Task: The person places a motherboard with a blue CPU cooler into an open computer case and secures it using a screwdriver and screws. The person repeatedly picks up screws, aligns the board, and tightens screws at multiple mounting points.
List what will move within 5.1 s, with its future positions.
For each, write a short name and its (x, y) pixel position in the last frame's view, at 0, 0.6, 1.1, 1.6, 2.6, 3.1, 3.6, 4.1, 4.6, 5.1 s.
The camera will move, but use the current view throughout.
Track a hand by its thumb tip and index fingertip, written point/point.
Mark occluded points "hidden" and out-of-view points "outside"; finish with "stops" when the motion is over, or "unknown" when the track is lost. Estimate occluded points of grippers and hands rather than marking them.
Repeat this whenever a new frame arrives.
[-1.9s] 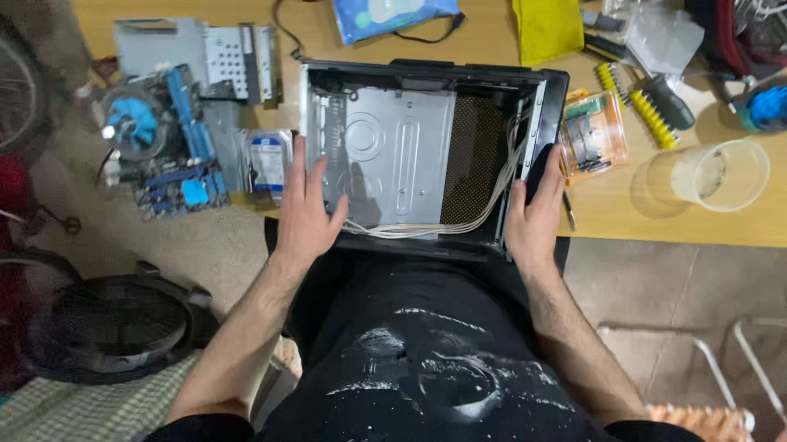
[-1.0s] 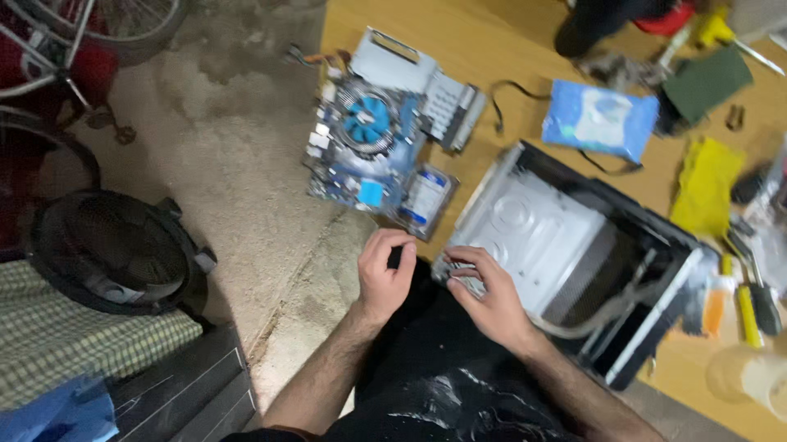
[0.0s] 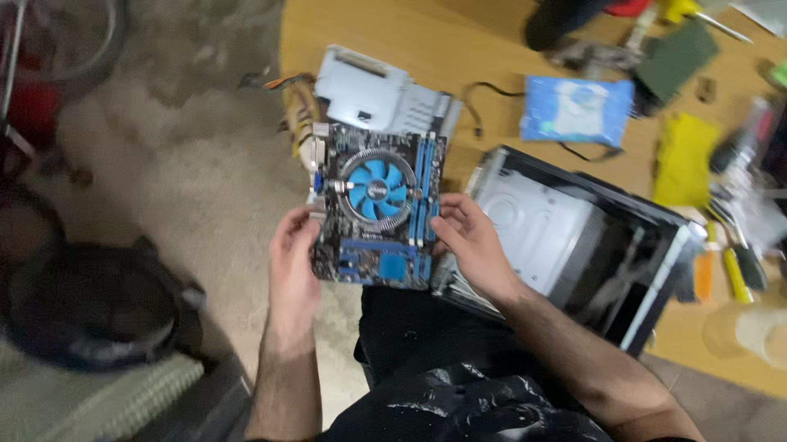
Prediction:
motherboard with blue CPU cooler: (378, 206) (575, 311) (587, 299) (593, 309) (576, 280) (544, 249) (534, 247) (526, 250) (518, 242) (529, 242)
left hand: (321, 222)/(319, 209) (528, 311)/(526, 290) (556, 324)/(540, 287) (556, 368)/(552, 315) (520, 321)/(510, 290) (481, 286)/(476, 282) (450, 284)/(455, 255) (472, 296)/(476, 260) (505, 279)/(494, 281) (499, 257)/(505, 253)
right hand: (436, 221)/(438, 205) (620, 339)/(620, 321) (635, 301)/(627, 303) (616, 298)/(604, 282) (622, 292)/(617, 289) (598, 263)/(593, 265) (585, 259)/(585, 260) (578, 259)/(580, 261) (565, 249)/(566, 251) (564, 247)/(565, 249)

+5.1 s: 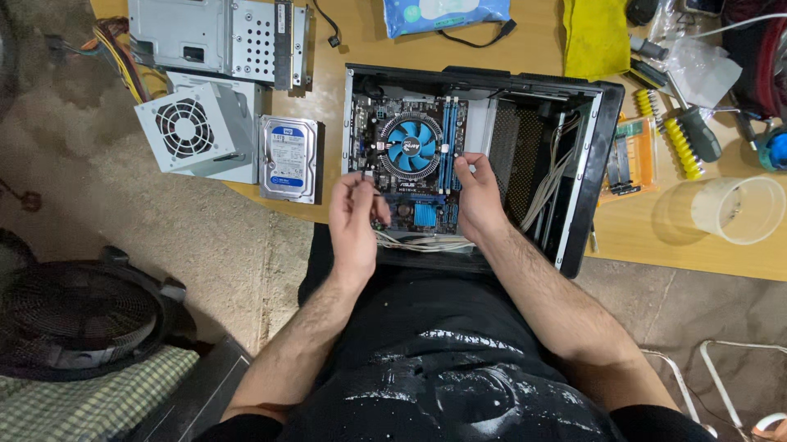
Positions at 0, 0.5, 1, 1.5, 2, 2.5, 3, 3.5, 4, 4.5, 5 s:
left hand: (367, 188)/(374, 182) (379, 187)/(387, 185) (416, 210)/(412, 205) (412, 211)/(410, 206) (413, 210)/(410, 205) (412, 211)/(408, 205) (423, 226)/(417, 205) (417, 254)/(415, 247) (412, 260)/(409, 259) (412, 262)/(409, 262) (411, 267)/(383, 231)
right hand: (459, 159)/(460, 162) (461, 159)/(460, 160) (454, 156)/(455, 159) (457, 156)/(457, 160) (452, 157)/(450, 160) (445, 160)/(454, 156) (443, 173)/(457, 155) (403, 184)/(385, 114) stops

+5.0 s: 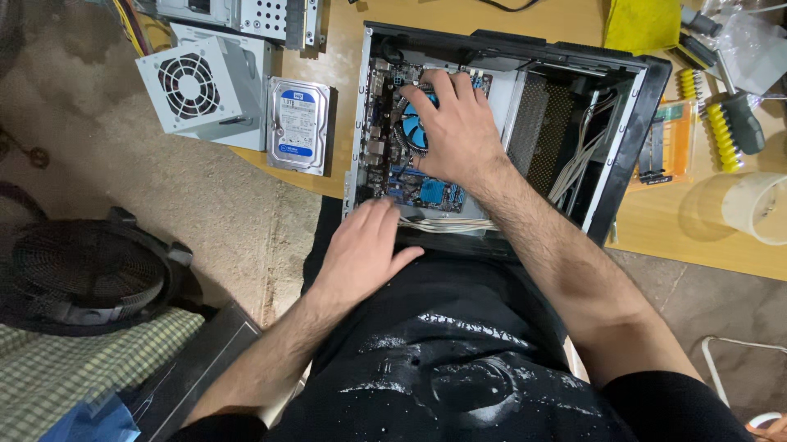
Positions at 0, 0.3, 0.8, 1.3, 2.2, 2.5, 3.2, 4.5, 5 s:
left hand: (423, 249)/(396, 210) (421, 254)/(391, 222) (412, 254)/(391, 233) (413, 252)/(393, 227) (415, 251)/(401, 231) (415, 252)/(399, 228) (414, 253)/(406, 221) (379, 163)/(371, 121) (376, 155)/(347, 111)
right hand: (418, 159)/(408, 89) (417, 159)/(408, 88) (412, 161)/(404, 91) (411, 160)/(402, 93) (409, 162)/(399, 92) (410, 160)/(400, 90) (410, 162)/(399, 91) (407, 165)/(398, 91) (438, 148)/(454, 68)

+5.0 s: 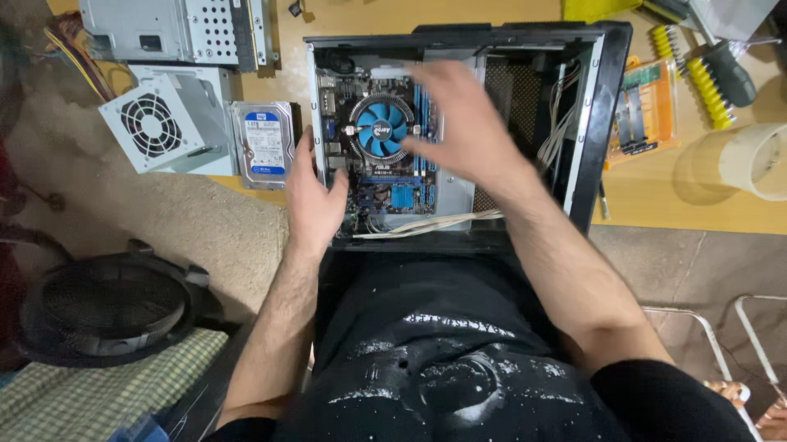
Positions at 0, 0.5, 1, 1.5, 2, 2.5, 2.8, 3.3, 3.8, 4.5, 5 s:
clear plastic cup of screws: (756, 161) (756, 161) (756, 161) (756, 161) (756, 161) (756, 161) (756, 161) (756, 161) (756, 157) (541, 207) (499, 158)
left hand: (342, 168)/(307, 129) (350, 170)/(314, 134) (348, 169)/(313, 131) (366, 217)/(349, 201) (457, 259)/(452, 246) (465, 263)/(458, 249) (558, 280)/(567, 275) (700, 267)/(708, 263) (732, 225)/(742, 211) (521, 230)/(511, 190) (480, 170)/(473, 141)
right hand: (399, 154)/(401, 71) (442, 144)/(449, 105) (455, 146)/(453, 109) (465, 202)/(458, 174) (512, 244)/(522, 245) (517, 266)/(520, 268) (579, 286)/(578, 286) (683, 261)/(686, 259) (751, 194)/(768, 188) (559, 260)/(566, 258) (520, 239)/(524, 223)

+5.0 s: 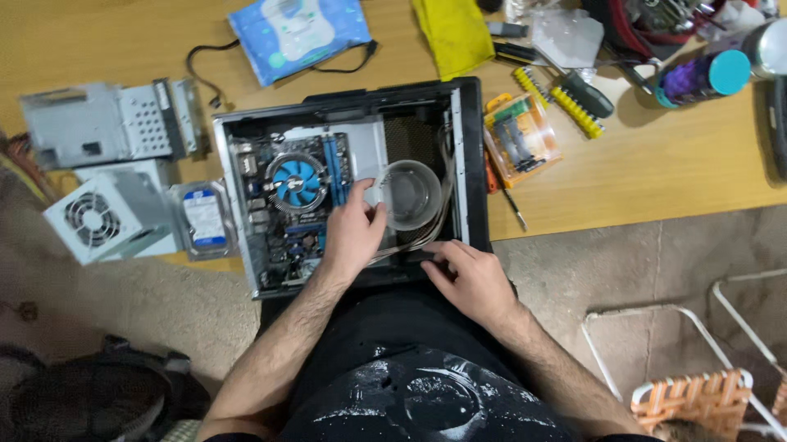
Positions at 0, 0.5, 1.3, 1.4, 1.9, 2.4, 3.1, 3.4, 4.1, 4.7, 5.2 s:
red and orange screwdriver: (491, 176) (491, 176) (474, 269) (450, 288) (423, 326) (421, 322) (433, 307) (440, 282) (437, 210) (415, 210) (421, 190)
left hand: (385, 209)/(376, 185) (410, 232)/(394, 204) (421, 267)/(426, 245) (412, 274)/(417, 254) (408, 308)/(411, 301) (401, 313)/(404, 308) (414, 299)/(412, 289) (390, 257)/(395, 253) (393, 236)/(390, 223) (385, 239)/(380, 236) (386, 237)/(378, 238)
right hand: (429, 263)/(428, 248) (501, 194)/(503, 188) (486, 283)/(494, 274) (461, 301)/(468, 289) (431, 328)/(426, 317) (408, 319)/(406, 311) (421, 307)/(416, 294) (427, 284)/(422, 273) (437, 217)/(434, 205) (420, 213)/(412, 202) (422, 196)/(419, 187)

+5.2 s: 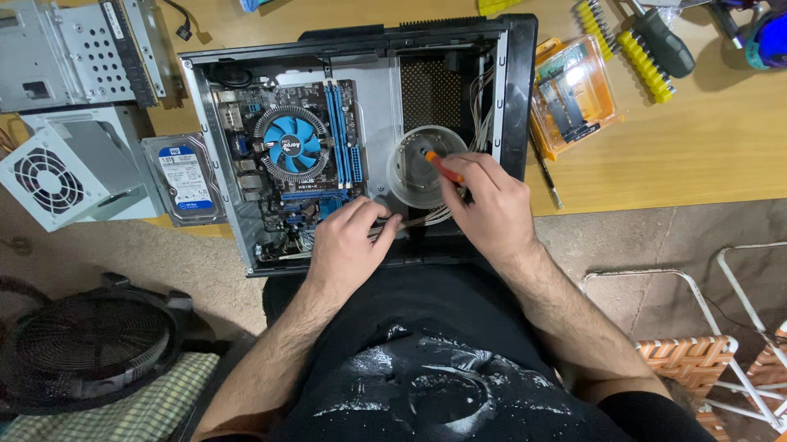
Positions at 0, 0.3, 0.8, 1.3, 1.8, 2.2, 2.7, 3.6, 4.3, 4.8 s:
red and orange screwdriver: (443, 167) (441, 165) (434, 172) (435, 169) (435, 171) (448, 194) (464, 196) (452, 167) (479, 207) (477, 217)
small metal screw: hidden hidden hidden hidden hidden hidden hidden hidden (425, 184) (422, 201)
left hand: (396, 216)/(387, 216) (396, 216)/(385, 217) (396, 216)/(387, 217) (395, 216)/(386, 216) (395, 214)/(384, 216) (396, 210)/(394, 200) (414, 195)/(412, 190) (406, 209)/(399, 208) (418, 199)/(423, 178) (415, 203)/(422, 192)
right hand: (443, 171)/(442, 162) (443, 170)/(440, 159) (436, 175)/(432, 168) (438, 174)/(434, 168) (438, 174)/(437, 169) (448, 197)/(447, 191) (463, 200)/(469, 191) (451, 176)/(456, 169) (483, 218)/(503, 203) (484, 224)/(502, 211)

